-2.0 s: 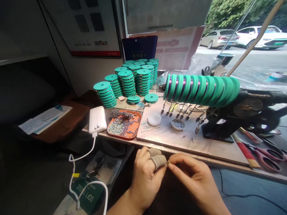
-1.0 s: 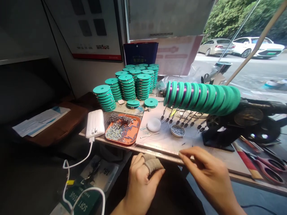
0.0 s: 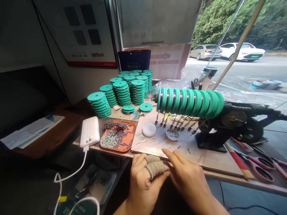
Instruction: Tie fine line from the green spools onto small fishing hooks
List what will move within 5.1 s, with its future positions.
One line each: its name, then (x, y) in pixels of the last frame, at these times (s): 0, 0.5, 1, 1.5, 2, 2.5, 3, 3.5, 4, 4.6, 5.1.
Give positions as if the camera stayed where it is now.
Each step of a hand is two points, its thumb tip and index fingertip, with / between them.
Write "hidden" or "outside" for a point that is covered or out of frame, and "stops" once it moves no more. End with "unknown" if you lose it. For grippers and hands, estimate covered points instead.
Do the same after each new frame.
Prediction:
thin metal threading needle: (164, 165) (164, 169) (163, 172) (161, 176) (160, 177) hidden hidden hidden hidden hidden (160, 175)
left hand: (168, 168)/(170, 169) (161, 168)/(161, 171) (170, 180)/(170, 181) (159, 172)/(160, 175) (159, 176)/(159, 178) (158, 177)/(159, 179) (156, 176)/(159, 180) (156, 175)/(159, 180) (158, 173)/(161, 174) (159, 173)/(162, 176) (158, 174)/(160, 169)
right hand: (172, 160)/(163, 151) (171, 172)/(166, 167) (172, 166)/(166, 153) (168, 178)/(162, 176) (167, 181)/(162, 180) (167, 179)/(162, 181) (167, 178)/(161, 183) (168, 176)/(161, 179) (167, 175)/(162, 174) (167, 177)/(161, 177) (169, 177)/(164, 178)

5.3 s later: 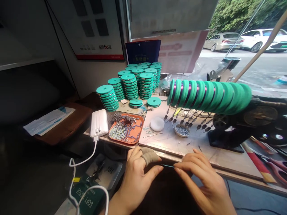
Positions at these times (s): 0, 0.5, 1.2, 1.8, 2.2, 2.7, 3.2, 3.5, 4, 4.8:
thin metal threading needle: (168, 166) (160, 166) (159, 166) (163, 169) (164, 171) (162, 165) hidden hidden hidden hidden
left hand: (162, 167)/(162, 161) (151, 162)/(152, 163) (133, 139)/(132, 142) (158, 168)/(149, 158) (156, 167)/(147, 156) (159, 166)/(155, 156) (152, 168)/(156, 158) (149, 167)/(152, 150) (149, 167)/(151, 151) (146, 162)/(153, 144)
right hand: (180, 169)/(178, 173) (169, 170)/(166, 171) (169, 170)/(168, 170) (173, 177)/(172, 177) (172, 176)/(170, 176) (167, 166)/(167, 172) (161, 148)/(162, 155) (160, 147)/(161, 154) (160, 147)/(161, 154) (189, 152)/(188, 158)

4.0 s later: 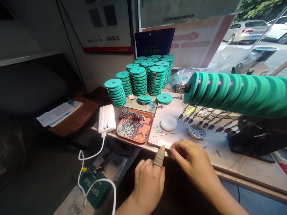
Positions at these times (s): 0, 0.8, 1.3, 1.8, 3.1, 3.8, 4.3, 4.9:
fine pink fishing line: hidden hidden hidden hidden (210, 161) (207, 158) (206, 159) (199, 160)
left hand: (158, 167)/(161, 150) (155, 161)/(165, 144) (155, 161)/(166, 143) (158, 162)/(166, 145) (212, 159)/(206, 158) (212, 158)/(209, 157) (211, 161)/(204, 170) (203, 163)/(202, 171)
right hand: (172, 148)/(173, 154) (209, 156)/(206, 162) (207, 155)/(206, 163) (208, 155)/(207, 164) (217, 160)/(213, 167) (219, 158)/(214, 165) (216, 159)/(209, 164) (205, 163)/(199, 162)

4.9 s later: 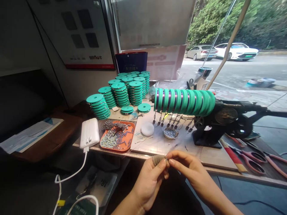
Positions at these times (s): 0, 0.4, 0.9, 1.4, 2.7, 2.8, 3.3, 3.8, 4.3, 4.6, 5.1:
fine pink fishing line: (166, 158) (166, 158) (169, 159) (170, 159) (167, 161) (166, 161) (166, 161) (167, 162) (188, 162) (210, 158) (195, 156)
left hand: (168, 159)/(170, 167) (168, 158)/(168, 165) (175, 159)/(172, 162) (172, 161)/(171, 169) (169, 162)/(172, 167) (169, 162)/(172, 167) (170, 163)/(175, 172) (172, 167)/(174, 171) (174, 169)/(175, 172) (190, 175)/(188, 176) (182, 172)/(181, 173)
right hand: (169, 159)/(167, 160) (167, 157)/(169, 164) (172, 156)/(173, 163) (172, 159)/(171, 164) (168, 162)/(167, 164) (168, 162)/(167, 164) (166, 160)/(167, 165) (172, 161)/(172, 165) (206, 161)/(205, 164) (206, 204)/(204, 204) (181, 207)/(173, 194)

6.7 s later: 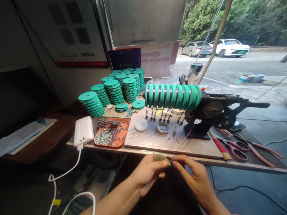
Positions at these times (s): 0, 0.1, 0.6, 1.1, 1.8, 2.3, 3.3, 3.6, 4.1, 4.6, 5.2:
fine pink fishing line: (179, 146) (180, 148) (159, 150) (161, 142) (179, 148) (181, 149) (166, 144) (182, 150) (190, 150) (185, 147) (163, 150)
left hand: (173, 164)/(172, 165) (173, 164)/(170, 168) (164, 152)/(164, 158) (162, 157)/(171, 154) (175, 162)/(172, 163) (172, 163)/(172, 167) (166, 160)/(177, 156) (177, 164)/(175, 168) (189, 168)/(183, 167) (172, 162)/(178, 163) (165, 156)/(166, 160)
right hand: (174, 164)/(170, 160) (177, 170)/(171, 170) (162, 148)/(165, 156) (160, 140)/(163, 146) (168, 165)/(168, 167) (179, 172)/(173, 180) (160, 138)/(159, 142) (186, 156)/(180, 155) (190, 176)/(182, 175) (182, 183)/(182, 193) (161, 144)/(158, 144)

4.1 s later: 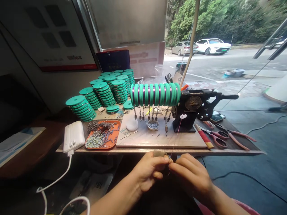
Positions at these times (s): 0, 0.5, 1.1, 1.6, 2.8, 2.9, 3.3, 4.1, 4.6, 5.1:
fine pink fishing line: (174, 144) (170, 141) (150, 146) (159, 153) (154, 153) (154, 154) (136, 142) (153, 151) (159, 152) (162, 150)
left hand: (173, 161)/(169, 161) (160, 158)/(165, 157) (153, 152)/(154, 156) (159, 157)/(155, 155) (155, 154)/(151, 156) (154, 154)/(153, 156) (149, 154)/(154, 154) (153, 154)/(151, 153) (156, 156)/(155, 157) (158, 158)/(157, 161)
right hand: (175, 168)/(168, 168) (165, 175)/(165, 183) (147, 141)/(145, 142) (159, 160)/(157, 163) (154, 172)/(152, 173) (152, 175)/(150, 181) (136, 137)/(138, 140) (156, 168)/(150, 164) (160, 170)/(153, 167) (157, 176)/(163, 184)

